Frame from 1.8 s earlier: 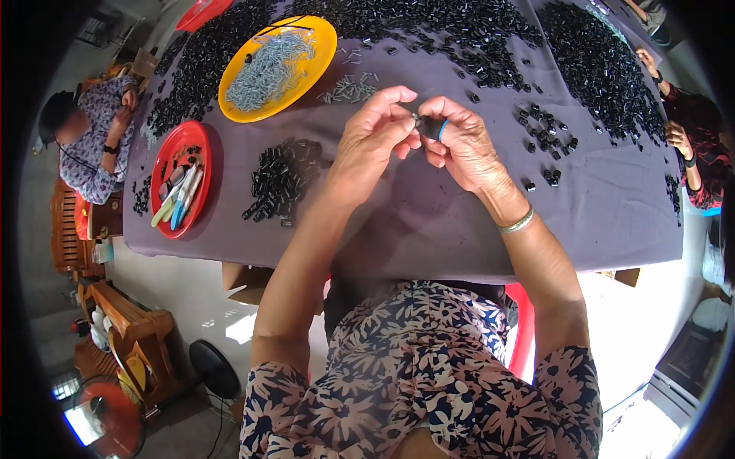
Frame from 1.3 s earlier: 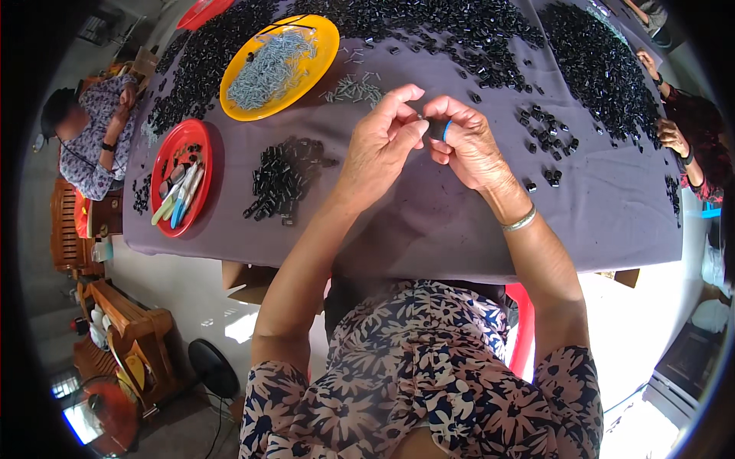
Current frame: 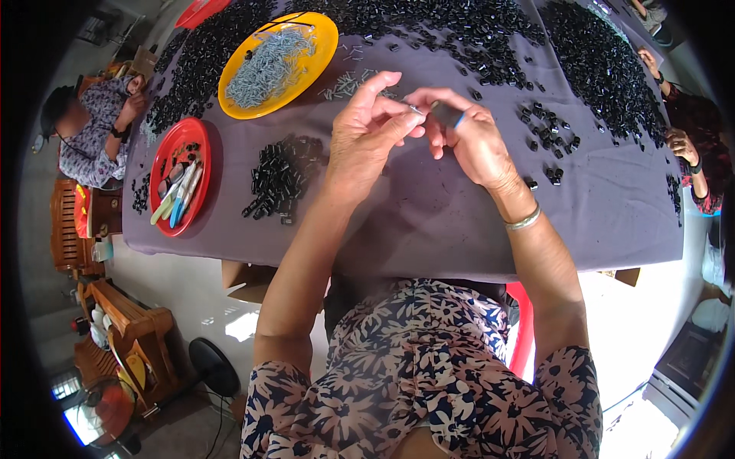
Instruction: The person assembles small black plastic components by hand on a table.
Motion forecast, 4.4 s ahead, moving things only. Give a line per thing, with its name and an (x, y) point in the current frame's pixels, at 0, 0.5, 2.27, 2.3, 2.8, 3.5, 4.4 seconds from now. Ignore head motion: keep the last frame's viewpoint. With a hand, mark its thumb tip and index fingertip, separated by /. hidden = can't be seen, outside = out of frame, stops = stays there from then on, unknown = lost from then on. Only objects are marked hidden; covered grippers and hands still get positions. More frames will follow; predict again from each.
small black plastic component: hidden (381, 169) (381, 169) (381, 169) (381, 169) (384, 159) (414, 157)
left hand: (413, 115)/(399, 77) (406, 119)/(400, 93) (361, 125)/(364, 112) (359, 124)/(362, 112) (383, 182)/(381, 158) (376, 164)/(382, 154) (411, 160)/(410, 146)
right hand: (439, 107)/(412, 104) (418, 118)/(409, 115) (449, 115)/(434, 101) (449, 114)/(433, 101) (439, 125)/(423, 118) (423, 138)/(412, 136) (607, 81)/(600, 69)

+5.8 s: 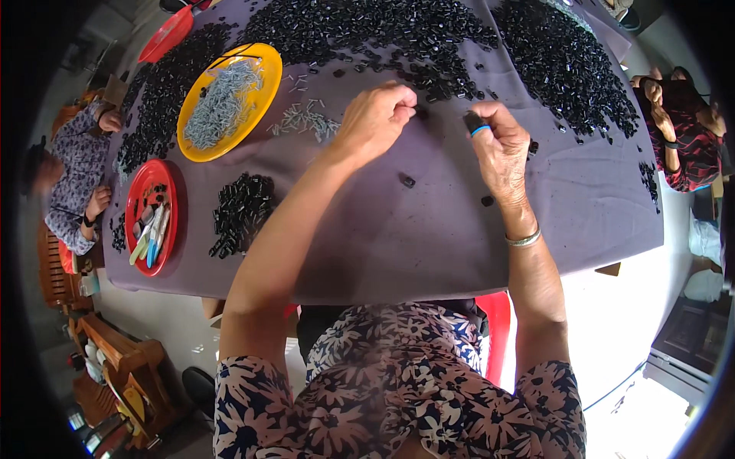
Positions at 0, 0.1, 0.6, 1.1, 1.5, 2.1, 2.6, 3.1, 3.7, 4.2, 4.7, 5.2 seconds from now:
small black plastic component: (413, 108) (408, 138) (350, 183) (350, 187) (346, 186) (348, 190) (348, 193) (341, 192) (344, 198) (348, 193) (346, 195) (343, 197)
small black plastic component: (407, 180) (407, 180) (407, 180) (407, 180) (407, 180) (407, 180) (407, 180) (407, 180) (370, 183) (339, 185) (348, 191) (344, 196)
left hand: (408, 109)/(409, 104) (402, 139)/(403, 134) (345, 186)/(351, 181) (344, 189)/(352, 185) (342, 188)/(348, 183) (340, 192)/(344, 182) (344, 195)/(347, 184) (342, 202)/(339, 189) (348, 205)/(343, 194) (348, 202)/(345, 192) stops
right hand: (472, 116)/(466, 116) (444, 132)/(439, 132) (368, 175)/(355, 175) (367, 174)/(354, 173) (361, 180)/(347, 180) (360, 188)/(351, 167) (353, 186)/(350, 186) (387, 164)/(374, 153) (431, 173)/(417, 165) (349, 184)/(340, 177) (357, 187)/(344, 181) (358, 190)/(344, 189)

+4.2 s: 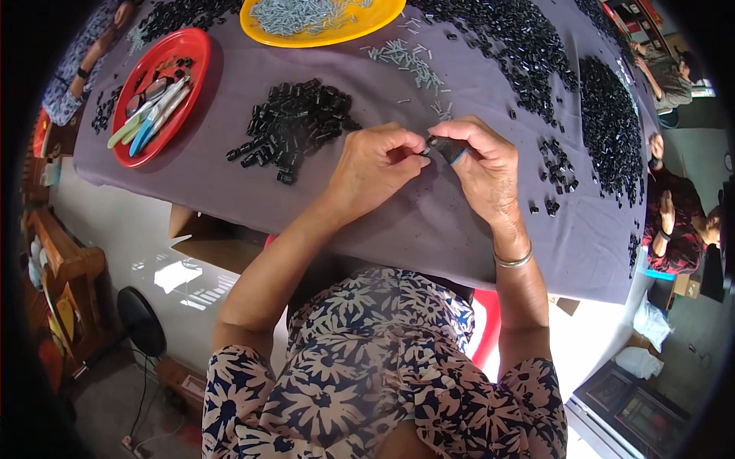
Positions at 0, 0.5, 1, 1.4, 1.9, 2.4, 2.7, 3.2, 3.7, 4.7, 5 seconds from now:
small black plastic component: (424, 151) (424, 152) (420, 154) (421, 166) (410, 179) hidden hidden hidden hidden hidden hidden
small black plastic component: (432, 141) (428, 150) (422, 153) hidden hidden hidden hidden hidden hidden hidden hidden
left hand: (419, 161)/(418, 149) (416, 161)/(416, 150) (412, 158)/(418, 148) (416, 167)/(428, 132) (405, 180)/(422, 133) (391, 180)/(412, 140) (367, 154)/(374, 140) (357, 156)/(363, 140) (364, 168)/(371, 153) (374, 163)/(379, 150) (407, 196)/(406, 149)
right hand: (439, 144)/(435, 134) (437, 150)/(433, 139) (436, 153)/(430, 146) (432, 163)/(429, 157) (421, 177)/(418, 170) (422, 178)/(407, 169) (469, 205)/(460, 189) (546, 130)/(538, 108) (537, 187)/(529, 160) (510, 145)/(508, 134) (417, 186)/(415, 177)

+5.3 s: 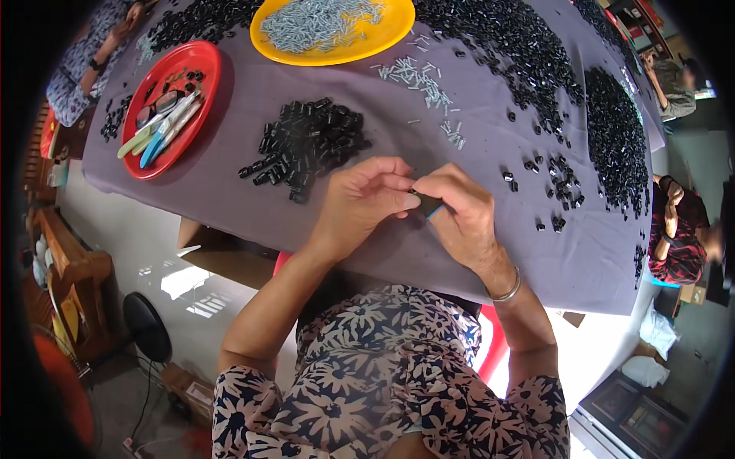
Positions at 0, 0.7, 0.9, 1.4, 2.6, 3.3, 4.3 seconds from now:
small black plastic component: (412, 192) (397, 172) (402, 176) (401, 178) (399, 178) (386, 179) (415, 190)
left hand: (410, 198)/(408, 169) (395, 182)/(393, 167) (400, 184)/(397, 172) (396, 186)/(396, 174) (391, 184)/(391, 176) (382, 184)/(387, 176) (406, 195)/(412, 188)
right hand: (428, 201)/(418, 190) (421, 125)/(419, 122) (426, 145)/(417, 139) (416, 178)/(408, 170) (413, 179)/(406, 170) (404, 186)/(395, 174) (515, 183)/(503, 168)

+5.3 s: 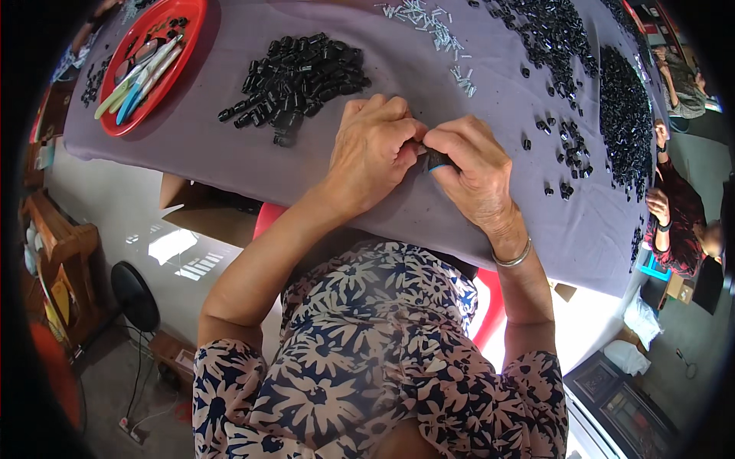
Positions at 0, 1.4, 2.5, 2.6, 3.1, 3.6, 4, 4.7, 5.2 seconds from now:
small black plastic component: (421, 146) (411, 121) hidden hidden hidden hidden hidden hidden hidden
left hand: (412, 146)/(420, 139) (406, 131)/(417, 102) (373, 104)/(393, 86) (400, 129)/(424, 109) (395, 162)/(399, 103) (390, 155)/(409, 124) (422, 148)/(436, 134) (426, 150)/(437, 138) (434, 141)/(446, 117)
right hand: (444, 149)/(431, 137) (448, 164)/(440, 152) (406, 239)/(399, 212) (421, 242)/(415, 222) (415, 257)/(417, 252) (455, 254)/(446, 240) (558, 178)/(552, 155) (546, 129)/(538, 108) (504, 128)/(494, 107)

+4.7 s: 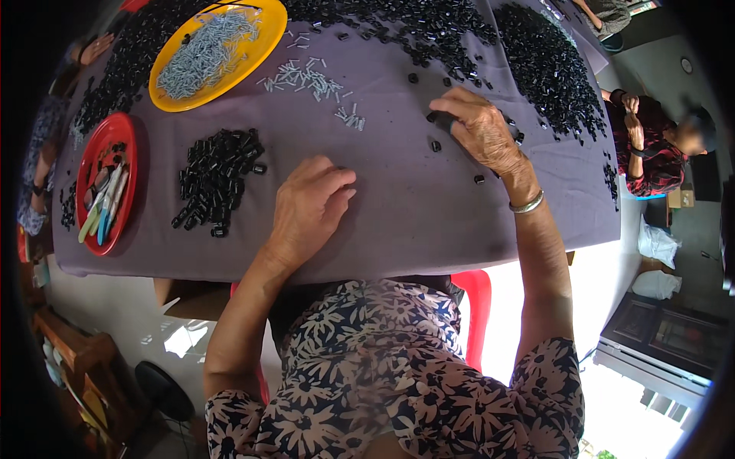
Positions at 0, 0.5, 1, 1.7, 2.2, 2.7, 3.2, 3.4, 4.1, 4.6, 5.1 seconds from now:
small black plastic component: hidden (381, 141) (380, 152) (412, 143) stops
small black plastic component: hidden hidden hidden hidden (485, 117) (346, 183) (344, 175) (344, 173) (344, 168) (342, 168) (338, 167)
left hand: (346, 193)/(349, 179) (347, 182)/(346, 159) (337, 178)/(337, 150) (335, 180)/(338, 155) (337, 179)/(340, 154) (348, 198)/(342, 155) (339, 178)/(338, 165) (343, 182)/(339, 169) (342, 175)/(335, 171) (341, 176)/(333, 173) (335, 174)/(331, 172)
right hand: (459, 120)/(441, 105) (408, 142)/(388, 128) (410, 157)/(385, 142) (518, 132)/(508, 116) (495, 124)/(486, 112) (365, 183)/(348, 178) (375, 96)/(370, 99) (369, 101)/(367, 106) (358, 157)/(345, 154) (358, 159)/(346, 154) (351, 163)/(341, 155)

